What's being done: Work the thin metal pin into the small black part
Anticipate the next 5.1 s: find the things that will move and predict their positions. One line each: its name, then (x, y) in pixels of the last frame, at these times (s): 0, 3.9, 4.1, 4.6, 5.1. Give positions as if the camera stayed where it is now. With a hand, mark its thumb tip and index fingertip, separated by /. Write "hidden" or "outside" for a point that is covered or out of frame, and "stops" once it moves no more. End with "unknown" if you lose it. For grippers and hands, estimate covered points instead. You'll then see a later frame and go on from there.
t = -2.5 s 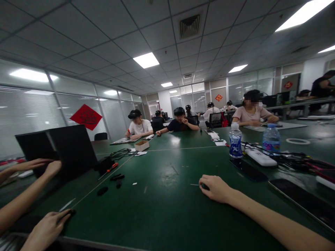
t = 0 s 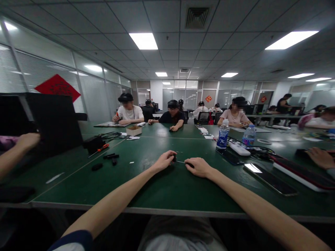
thin metal pin with black handle: (186, 164) (214, 147) (190, 157) (186, 165) (188, 164)
right hand: (188, 166)/(185, 163) (211, 153)/(218, 151) (188, 162)/(194, 158) (186, 166)/(190, 167) (187, 164)/(190, 166)

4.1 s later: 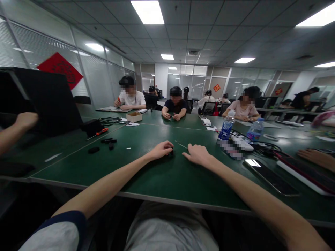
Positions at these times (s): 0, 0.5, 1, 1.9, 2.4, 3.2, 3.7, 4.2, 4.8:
thin metal pin with black handle: (187, 149) (183, 156) (184, 155) (185, 155) (185, 156) (185, 154) (188, 148) (182, 153) (182, 155)
right hand: (184, 154)/(191, 150) (181, 157)/(186, 158) (183, 155)/(187, 157) (182, 156)/(186, 157) (182, 156)/(186, 157) (181, 155)/(186, 156) (185, 149)/(187, 153) (182, 157)/(180, 153) (181, 158)/(179, 154)

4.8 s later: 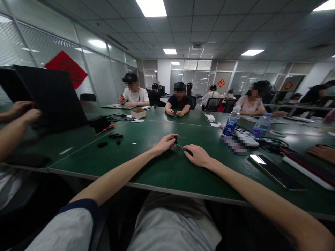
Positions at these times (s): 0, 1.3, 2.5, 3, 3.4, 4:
thin metal pin with black handle: (186, 149) (186, 150) (185, 148) (185, 148) (192, 144) (186, 148)
right hand: (186, 152)/(184, 148) (186, 153)/(183, 148) (186, 152)/(184, 148) (186, 152)/(183, 148) (192, 144)/(191, 144) (186, 151)/(184, 148)

